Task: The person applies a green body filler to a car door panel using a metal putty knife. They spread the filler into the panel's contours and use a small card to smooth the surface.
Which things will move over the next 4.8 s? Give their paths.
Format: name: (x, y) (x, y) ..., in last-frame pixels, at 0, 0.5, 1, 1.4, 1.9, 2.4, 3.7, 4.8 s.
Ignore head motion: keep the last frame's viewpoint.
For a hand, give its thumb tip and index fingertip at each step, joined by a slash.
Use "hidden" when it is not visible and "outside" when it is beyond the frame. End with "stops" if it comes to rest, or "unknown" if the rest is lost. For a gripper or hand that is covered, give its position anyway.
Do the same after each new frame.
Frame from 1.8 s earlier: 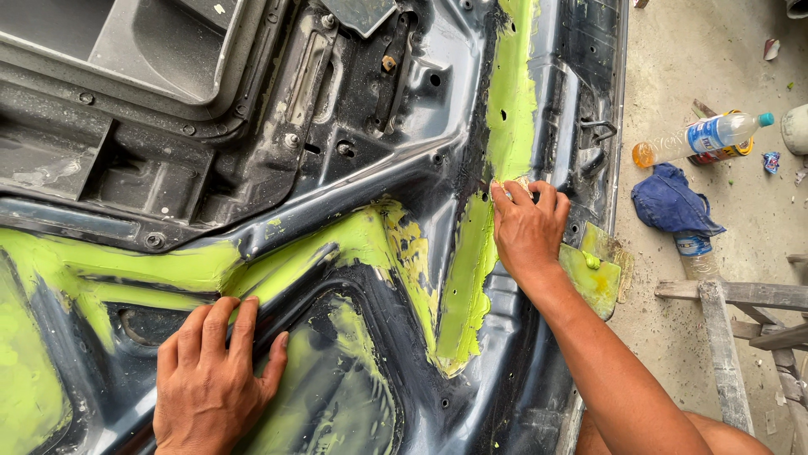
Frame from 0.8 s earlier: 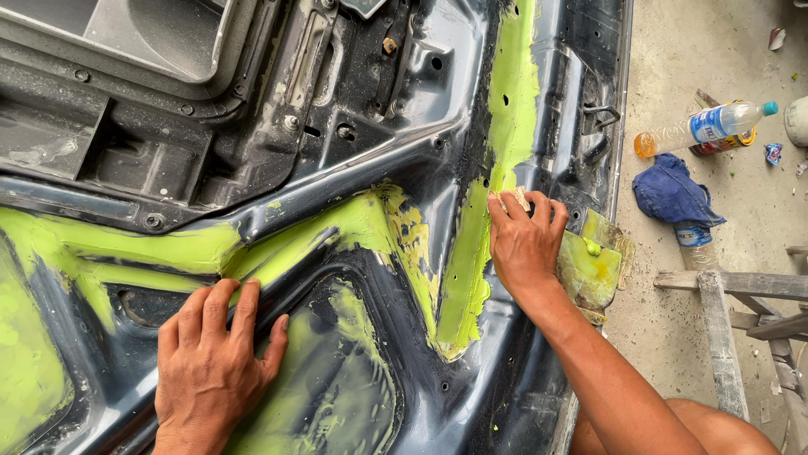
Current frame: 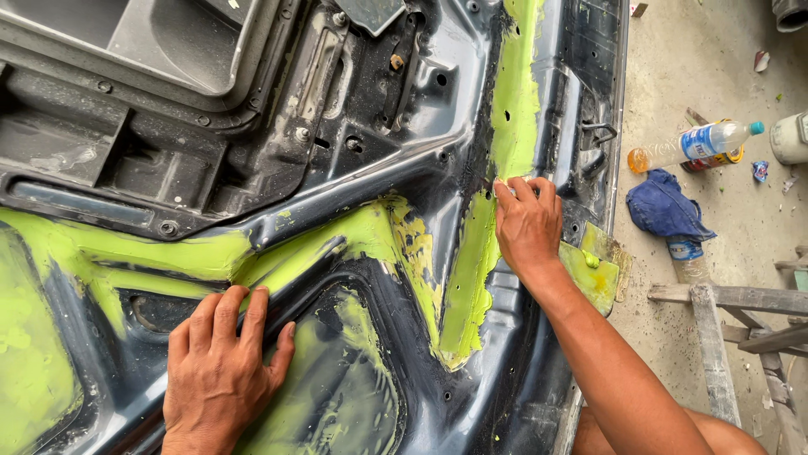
small folded patterned playing card: (520, 185) (519, 189) (517, 200) (515, 211) (513, 226) (516, 185) (518, 197) (511, 229)
right hand: (504, 202)/(497, 187) (503, 209)/(497, 189) (502, 220)/(496, 200) (501, 231)/(494, 211) (498, 246)/(489, 229) (502, 201)/(499, 183) (502, 215)/(495, 199) (497, 249)/(487, 230)

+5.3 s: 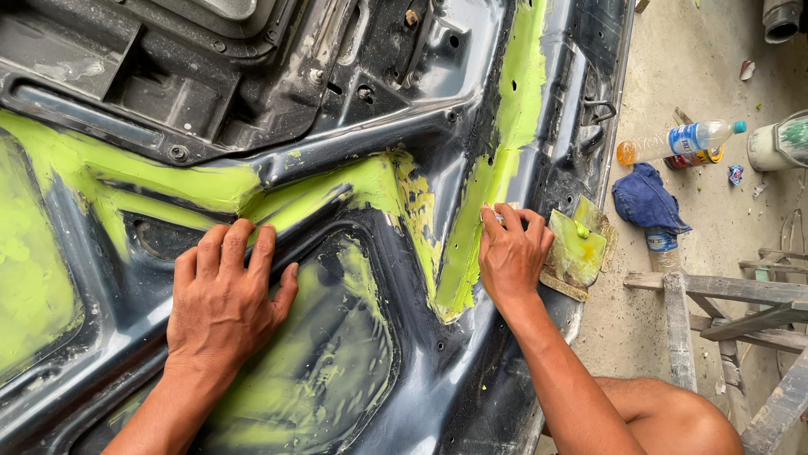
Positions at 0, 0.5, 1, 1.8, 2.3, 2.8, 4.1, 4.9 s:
small folded patterned playing card: (504, 210) (495, 228) (492, 241) (486, 260) (481, 273) (476, 289) (447, 312) (725, 381)
right hand: (490, 231)/(481, 211) (485, 247)/(476, 227) (481, 261)/(470, 242) (474, 280)/(463, 259) (471, 292)/(461, 272) (466, 309)/(456, 289) (447, 322)/(439, 311) (759, 381)/(756, 379)

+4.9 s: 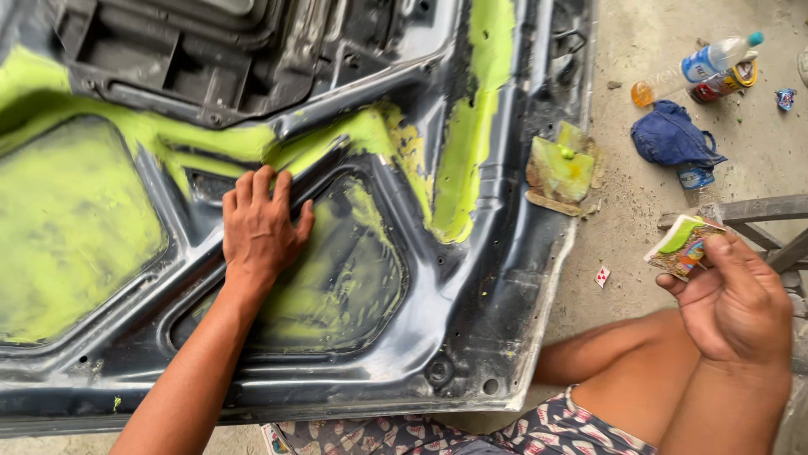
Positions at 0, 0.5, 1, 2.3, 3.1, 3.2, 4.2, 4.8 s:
small folded patterned playing card: (683, 246) (659, 231) (643, 213) (655, 248) (636, 257) (651, 246) hidden (529, 296)
wide metal putty knife with yellow stain and narrow handle: (559, 173) (559, 173) (558, 170) (571, 277) (546, 274) (532, 271) (511, 254) (438, 284)
left hand: (309, 205)/(285, 177) (390, 202)/(388, 187) (573, 195)/(537, 173) (590, 292)/(572, 251) (567, 294)/(541, 249) (554, 289)/(527, 246) (533, 274)/(507, 244) (448, 303)/(424, 275)
right hand: (712, 240)/(708, 238) (676, 232)/(675, 227) (650, 218)/(657, 214) (684, 271)/(663, 245) (644, 274)/(636, 256) (663, 264)/(666, 243) (621, 265)/(614, 253) (591, 201)/(591, 188)

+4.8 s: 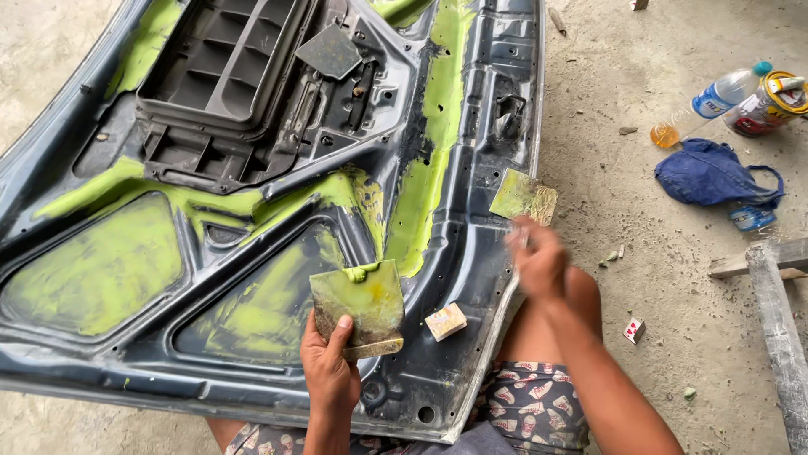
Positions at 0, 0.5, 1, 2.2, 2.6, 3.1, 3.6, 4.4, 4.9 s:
wide metal putty knife with yellow stain and narrow handle: (359, 307) (382, 315) (411, 314) (376, 303) (413, 314) (424, 319) (431, 360) (414, 316) (429, 333)
metal putty knife with broad crusty brown handle: (524, 198) (532, 207) (481, 279) (520, 269) (482, 280) (476, 290) (471, 271) (479, 300) (490, 270)
left hand: (347, 317)/(335, 296) (370, 325)/(362, 298) (390, 320)/(387, 296) (360, 318)/(349, 286) (413, 337)/(396, 294) (449, 347)/(438, 301) (429, 340)/(438, 363) (408, 321)/(406, 282) (402, 336)/(403, 309)
right hand: (511, 237)/(513, 225) (548, 210)/(542, 207) (486, 290)/(472, 275) (534, 280)/(529, 270) (486, 283)/(487, 288) (478, 290)/(474, 273) (477, 272)/(472, 256) (519, 330)/(487, 331) (503, 276)/(486, 280)

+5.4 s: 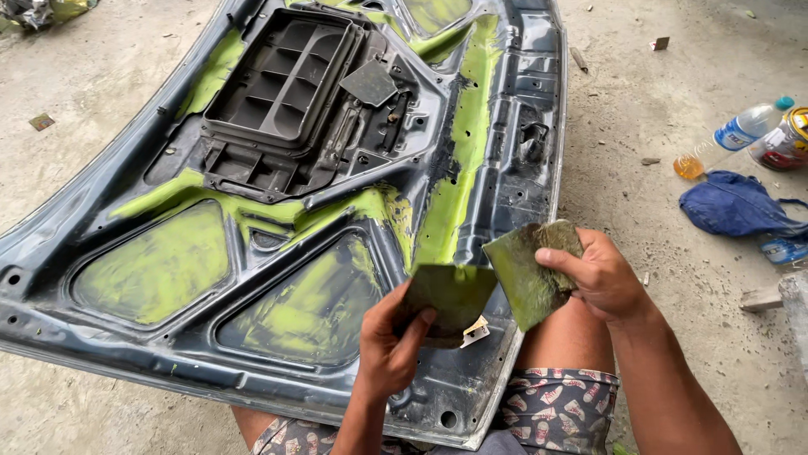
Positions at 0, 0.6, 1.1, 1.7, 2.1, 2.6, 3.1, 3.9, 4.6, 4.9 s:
wide metal putty knife with yellow stain and narrow handle: (446, 302) (457, 346) (382, 352) (389, 364) (389, 363) (388, 362) (395, 365) (383, 348) stops
metal putty knife with broad crusty brown handle: (534, 269) (481, 277) (353, 318) (361, 331) (362, 330) (362, 330) (368, 329) (357, 314) stops
left hand: (427, 311)/(428, 277) (437, 351)/(437, 314) (373, 362)/(364, 348) (380, 374)/(373, 363) (379, 374)/(375, 360) (379, 373)/(373, 359) (386, 377)/(371, 365) (373, 357)/(367, 342) stops
right hand: (539, 253)/(536, 252) (493, 291)/(486, 281) (478, 174)/(459, 167) (471, 171)/(454, 173) (473, 166)/(461, 174) (479, 164)/(466, 172) (468, 182)/(455, 162) (452, 220)/(443, 199) (462, 223)/(445, 207) (456, 224)/(446, 206)

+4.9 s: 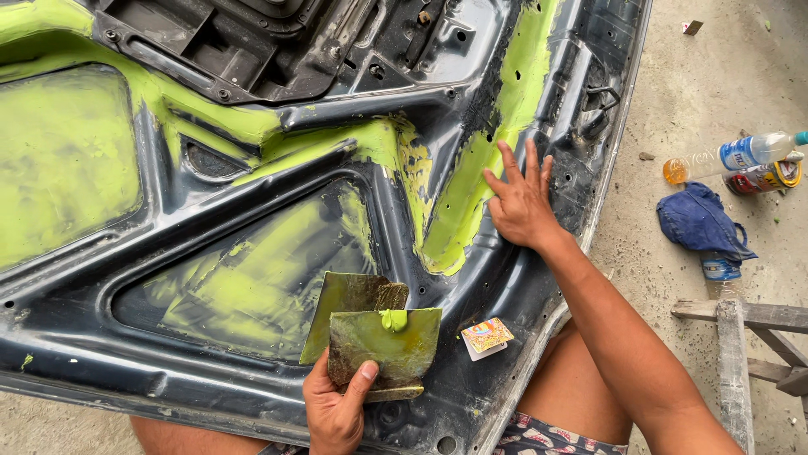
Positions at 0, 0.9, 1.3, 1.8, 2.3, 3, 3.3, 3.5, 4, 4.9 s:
wide metal putty knife with yellow stain and narrow handle: (384, 353) (384, 353) (386, 354) (387, 354) (387, 352) (462, 362) (464, 362) (461, 362) (436, 344) (348, 339)
metal putty knife with broad crusty brown handle: (351, 297) (354, 298) (354, 298) (353, 298) (354, 294) (432, 281) (439, 279) (437, 278) (393, 274) (308, 292)
left hand: (371, 364)/(363, 342) (372, 366)/(364, 342) (373, 366)/(366, 344) (372, 366)/(365, 341) (372, 364)/(367, 340) (439, 372)/(433, 326) (444, 370)/(434, 320) (442, 370)/(435, 320) (422, 357)/(406, 320) (342, 353)/(328, 329)
right hand: (494, 201)/(481, 171) (496, 245)/(485, 221) (500, 225)/(484, 205) (495, 226)/(478, 209) (498, 225)/(476, 215) (555, 373)/(514, 317) (560, 380)/(536, 339) (560, 382)/(537, 338) (547, 362)/(523, 341) (485, 237)/(475, 210)

